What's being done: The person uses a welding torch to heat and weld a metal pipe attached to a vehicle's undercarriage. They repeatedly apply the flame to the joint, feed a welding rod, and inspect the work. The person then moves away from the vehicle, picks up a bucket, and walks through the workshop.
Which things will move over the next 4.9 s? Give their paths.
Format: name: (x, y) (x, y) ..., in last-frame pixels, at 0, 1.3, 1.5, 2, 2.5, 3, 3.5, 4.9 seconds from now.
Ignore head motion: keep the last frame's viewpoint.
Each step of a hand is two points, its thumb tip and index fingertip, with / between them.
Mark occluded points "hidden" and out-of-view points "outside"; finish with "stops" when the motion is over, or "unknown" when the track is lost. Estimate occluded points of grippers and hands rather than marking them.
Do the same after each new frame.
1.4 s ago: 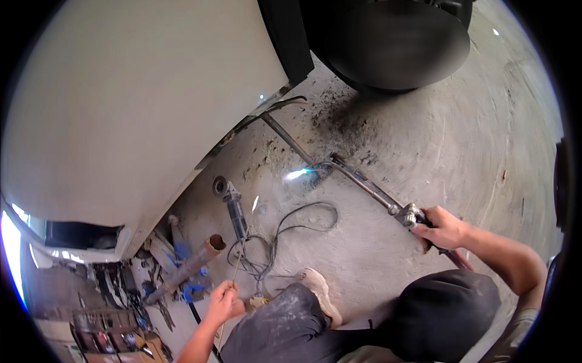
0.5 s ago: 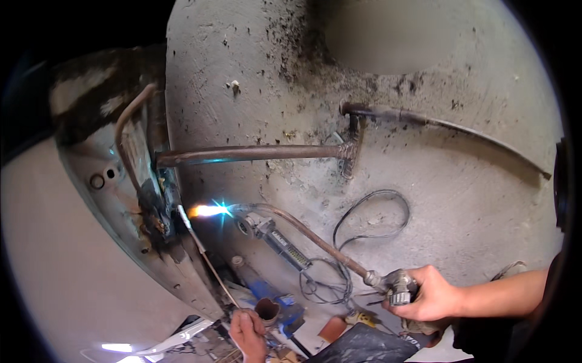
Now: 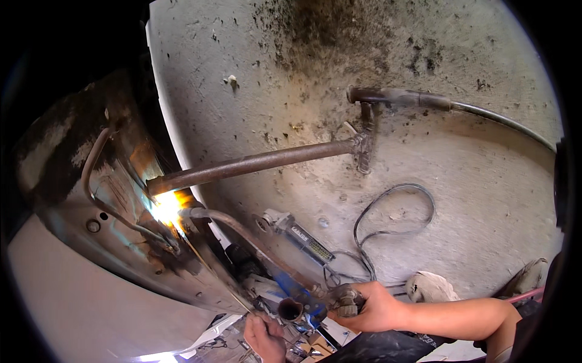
gas welding torch: (307, 285) (294, 281) stops
right hand: (332, 320)/(328, 301) (330, 314)/(322, 297) (328, 313)/(324, 299) (331, 313)/(323, 293) (332, 314)/(321, 293) (331, 314)/(323, 294) (330, 311)/(322, 291) (332, 308)/(327, 290)

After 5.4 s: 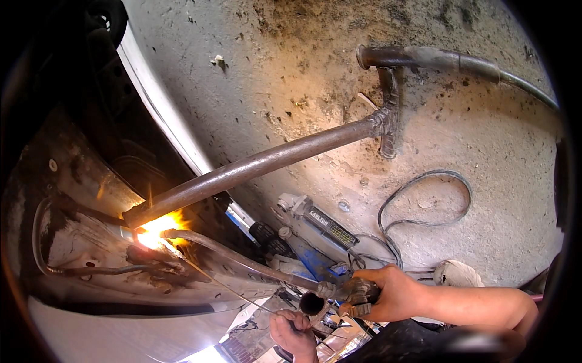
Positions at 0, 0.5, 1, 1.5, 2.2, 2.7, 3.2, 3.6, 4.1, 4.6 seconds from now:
right hand: (351, 314)/(347, 293) (354, 313)/(350, 293) (352, 311)/(349, 292) (353, 310)/(349, 291) (357, 306)/(349, 288) (357, 304)/(346, 286) (356, 307)/(344, 286) (357, 305)/(350, 287) (357, 303)/(352, 286) (359, 304)/(356, 282)

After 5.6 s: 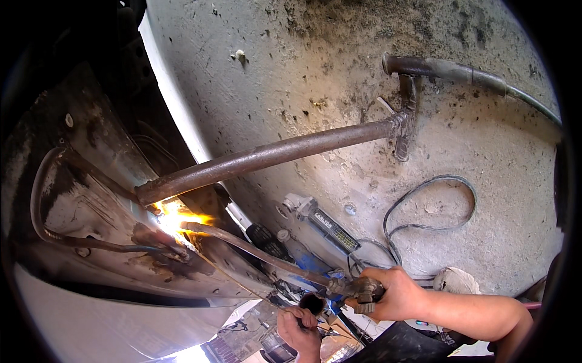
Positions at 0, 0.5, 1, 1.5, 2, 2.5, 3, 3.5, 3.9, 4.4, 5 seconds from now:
right hand: (362, 305)/(359, 285) (362, 305)/(359, 284) (362, 304)/(359, 284) (362, 306)/(358, 285) (362, 304)/(358, 284) (349, 306)/(363, 293) (348, 308)/(360, 293) (354, 307)/(362, 292) (362, 306)/(356, 287) (357, 307)/(358, 290) (359, 309)/(357, 287)

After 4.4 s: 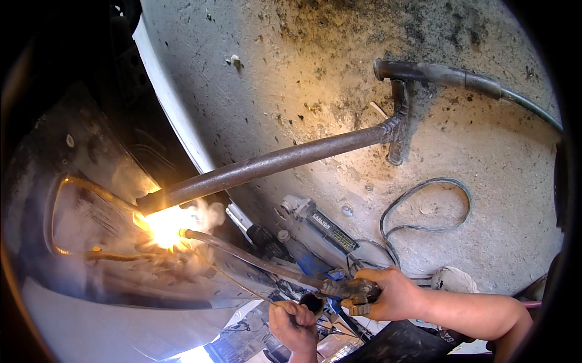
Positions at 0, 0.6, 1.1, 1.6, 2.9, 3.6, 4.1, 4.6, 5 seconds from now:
gas welding torch: (315, 282) (316, 283) (366, 270) (356, 280) (320, 286) (390, 251) (390, 258) (359, 273) (357, 271)
thin brass welding rod: (234, 280) (232, 279) (240, 277) (233, 275) (235, 281) (256, 275) (290, 282) (288, 287) (284, 289)
left hand: (275, 307)/(288, 312) (272, 308)/(286, 313) (286, 308)/(297, 313) (278, 308)/(291, 313) (270, 306)/(284, 311) (290, 309)/(303, 314) (302, 317)/(313, 323) stops
right hand: (354, 307)/(354, 290) (356, 309)/(354, 288) (373, 303)/(374, 286) (371, 313)/(371, 302) (353, 321)/(351, 303) (404, 284)/(403, 276) (420, 297)/(425, 283) (406, 320)/(416, 297) (406, 315)/(416, 295)

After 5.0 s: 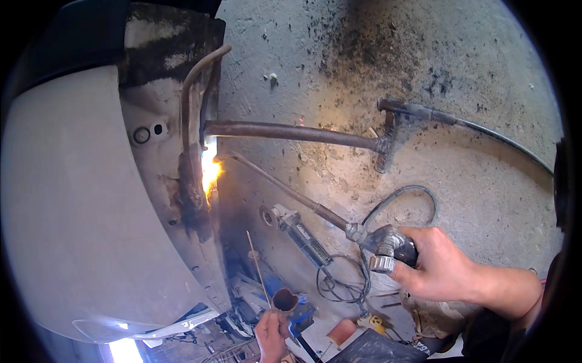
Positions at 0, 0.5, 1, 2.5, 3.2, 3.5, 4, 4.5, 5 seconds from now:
gas welding torch: (349, 228) (388, 233) (420, 248) (426, 214) (428, 206) (427, 207) (427, 204) (420, 220) (416, 221)
thin brass welding rod: (261, 280) (281, 281) (277, 280) outside outside outside outside (327, 351) (328, 354)
left hand: (271, 313)/(281, 321) (273, 318)/(282, 322) (275, 314)/(283, 320) outside outside outside outside (321, 358)/(321, 359) (317, 354)/(320, 352)
right hand: (391, 266)/(396, 256) (418, 263)/(429, 257) (447, 274)/(447, 257) (441, 251)/(446, 244) (439, 242)/(446, 236) (439, 242)/(446, 236) (439, 241)/(446, 235) (437, 253)/(448, 244) (435, 254)/(445, 243)

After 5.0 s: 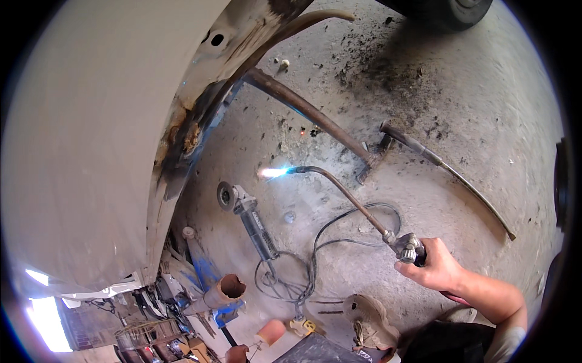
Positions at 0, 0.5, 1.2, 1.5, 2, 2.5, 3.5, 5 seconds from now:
gas welding torch: (387, 235) (387, 233) (381, 240) (378, 235) (374, 240) (375, 253) (312, 256) (305, 242)
thin brass welding rod: (254, 352) (255, 349) (252, 348) (251, 340) (246, 319) (239, 276) (213, 213) (215, 214)
left hand: (243, 350)/(246, 349) (247, 359)/(248, 360) (242, 353)/(245, 351) (246, 351)/(247, 348) (213, 359)/(209, 356) (237, 306)/(244, 313) (236, 243)/(249, 262) (234, 240)/(247, 256)
right hand: (401, 267)/(408, 260) (401, 266)/(408, 259) (398, 271)/(402, 264) (400, 267)/(403, 260) (398, 268)/(402, 262) (406, 279)/(403, 272) (346, 283)/(343, 272) (342, 269)/(326, 255)

